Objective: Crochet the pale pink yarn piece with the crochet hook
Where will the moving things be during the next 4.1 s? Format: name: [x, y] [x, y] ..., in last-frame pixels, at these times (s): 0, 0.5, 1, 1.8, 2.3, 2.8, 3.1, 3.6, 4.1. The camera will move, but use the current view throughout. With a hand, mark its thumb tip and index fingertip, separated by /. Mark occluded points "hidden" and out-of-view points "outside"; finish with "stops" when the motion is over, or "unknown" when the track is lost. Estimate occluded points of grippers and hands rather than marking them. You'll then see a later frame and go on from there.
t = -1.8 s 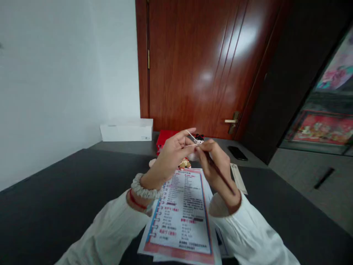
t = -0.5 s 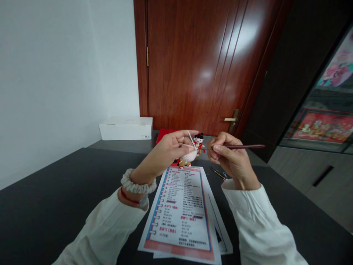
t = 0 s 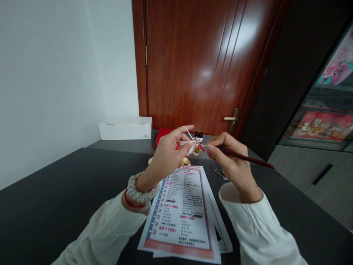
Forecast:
crochet hook with dark red handle: [238, 155] [221, 169] [227, 166] [224, 160] [236, 153] [239, 156] [231, 152] [240, 154] [219, 167]
pale pink crocheted piece: [190, 149] [193, 153] [188, 146] [194, 148] [190, 152] [188, 164] [189, 165] [190, 152] [193, 151]
left hand: [195, 144]/[195, 128] [200, 144]/[201, 129] [195, 138]/[195, 125] [200, 138]/[199, 120] [195, 146]/[199, 131] [194, 159]/[204, 148] [197, 160]/[205, 149] [196, 148]/[199, 133] [200, 144]/[200, 129]
right hand: [206, 147]/[211, 153] [198, 153]/[196, 157] [201, 151]/[201, 157] [198, 143]/[200, 148] [209, 148]/[214, 151] [216, 159]/[221, 158] [217, 153]/[223, 157] [209, 149]/[215, 153] [197, 150]/[197, 156]

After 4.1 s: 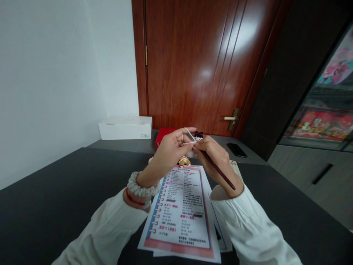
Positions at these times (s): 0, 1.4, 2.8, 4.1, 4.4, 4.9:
crochet hook with dark red handle: [216, 167] [223, 149] [229, 153] [217, 169] [206, 169] [234, 153]
pale pink crocheted piece: [191, 152] [191, 153] [186, 163] [191, 154] [188, 147] [188, 153]
left hand: [197, 145]/[198, 131] [198, 148]/[200, 131] [193, 160]/[201, 151] [198, 144]/[199, 131] [196, 138]/[195, 126] [194, 147]/[198, 133]
right hand: [195, 151]/[195, 156] [202, 144]/[206, 150] [214, 153]/[221, 157] [197, 153]/[197, 158] [195, 150]/[190, 155] [207, 147]/[212, 153]

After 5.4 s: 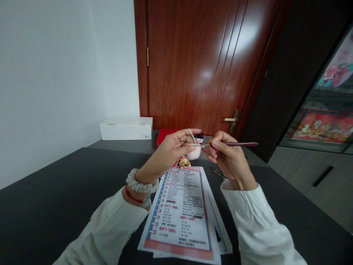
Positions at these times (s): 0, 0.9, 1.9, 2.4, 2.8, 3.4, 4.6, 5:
crochet hook with dark red handle: [227, 144] [237, 151] [238, 149] [222, 159] [216, 167] [241, 151] [237, 150] [240, 153]
pale pink crocheted piece: [194, 152] [189, 153] [190, 152] [192, 145] [193, 148] [189, 149] [188, 152] [187, 161]
left hand: [199, 148]/[203, 132] [195, 148]/[201, 135] [197, 147]/[201, 134] [198, 141]/[202, 129] [200, 139]/[201, 129] [196, 143]/[200, 130] [194, 145]/[201, 133] [192, 155]/[203, 146]
right hand: [212, 142]/[218, 149] [212, 150]/[216, 149] [213, 145]/[218, 149] [198, 146]/[200, 150] [198, 150]/[196, 153] [212, 145]/[216, 151] [210, 147]/[215, 149] [217, 156]/[222, 156]

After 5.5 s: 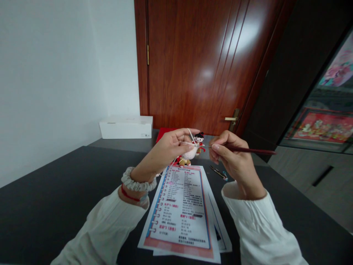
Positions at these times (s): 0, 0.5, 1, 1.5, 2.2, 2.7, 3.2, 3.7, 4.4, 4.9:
crochet hook with dark red handle: [239, 149] [231, 156] [211, 167] [241, 151] [217, 170] [237, 151] [241, 155] [240, 149] [219, 164] [215, 165]
pale pink crocheted piece: [189, 152] [189, 145] [191, 147] [189, 150] [195, 149] [188, 152] [186, 162] [190, 153] [193, 146] [191, 146]
left hand: [196, 147]/[201, 132] [196, 140]/[200, 127] [200, 137]/[199, 125] [196, 144]/[200, 130] [202, 139]/[204, 127] [193, 147]/[201, 133] [192, 157]/[203, 146] [197, 149]/[202, 135] [199, 142]/[203, 127] [199, 137]/[200, 125]
right hand: [212, 146]/[219, 150] [201, 145]/[203, 150] [198, 148]/[193, 152] [214, 145]/[219, 151] [199, 149]/[198, 151] [210, 148]/[215, 150] [217, 156]/[222, 157] [213, 146]/[219, 151] [199, 145]/[198, 151] [198, 147]/[196, 153]

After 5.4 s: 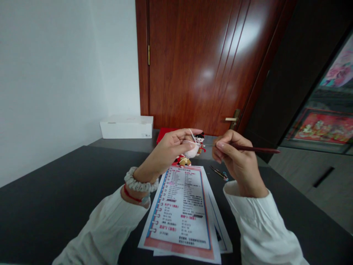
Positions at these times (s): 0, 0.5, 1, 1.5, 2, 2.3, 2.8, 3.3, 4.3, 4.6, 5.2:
crochet hook with dark red handle: [243, 148] [232, 151] [234, 155] [244, 153] [234, 147] [244, 149] [227, 162] [215, 168] [228, 160] [227, 163] [242, 153]
pale pink crocheted piece: [191, 150] [196, 147] [195, 147] [189, 156] [192, 158] [192, 151] [193, 145] [194, 146] [196, 147] [197, 146] [187, 155]
left hand: [198, 145]/[204, 132] [202, 139]/[206, 123] [201, 140]/[206, 128] [194, 150]/[204, 141] [199, 154]/[206, 144] [198, 147]/[204, 134] [198, 141]/[204, 129] [201, 137]/[203, 126] [204, 140]/[206, 124] [204, 138]/[207, 125] [192, 150]/[203, 141]
right hand: [216, 143]/[223, 150] [203, 140]/[207, 145] [207, 143]/[210, 147] [216, 152]/[221, 152] [220, 146]/[227, 153] [214, 144]/[220, 148] [200, 145]/[203, 151] [200, 146]/[196, 150] [202, 143]/[205, 147] [205, 146]/[207, 148] [215, 152]/[220, 153]

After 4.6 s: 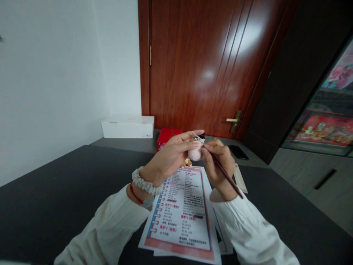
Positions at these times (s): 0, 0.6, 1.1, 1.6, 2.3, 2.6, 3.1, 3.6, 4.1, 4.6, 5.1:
crochet hook with dark red handle: [222, 169] [236, 160] [227, 153] [235, 159] [211, 173] [219, 169] [225, 148] [214, 174] [228, 162] [234, 159] [229, 156]
pale pink crocheted piece: [195, 152] [185, 160] [188, 159] [189, 153] [191, 152] [189, 150] [191, 152] [194, 153] [192, 155] [184, 160] [184, 164]
left hand: [201, 145]/[205, 131] [190, 155]/[201, 147] [195, 155]/[202, 145] [195, 149]/[201, 137] [199, 144]/[201, 134] [196, 144]/[198, 130] [197, 148]/[201, 132] [203, 145]/[206, 129] [202, 146]/[204, 131] [193, 155]/[204, 140] [192, 159]/[205, 149]
right hand: [202, 152]/[204, 155] [211, 158]/[216, 159] [213, 150]/[220, 157] [205, 150]/[209, 156] [197, 153]/[193, 156] [199, 153]/[199, 159] [209, 144]/[216, 151] [197, 153]/[197, 157] [204, 152]/[209, 155] [208, 156]/[214, 158] [212, 154]/[220, 159]

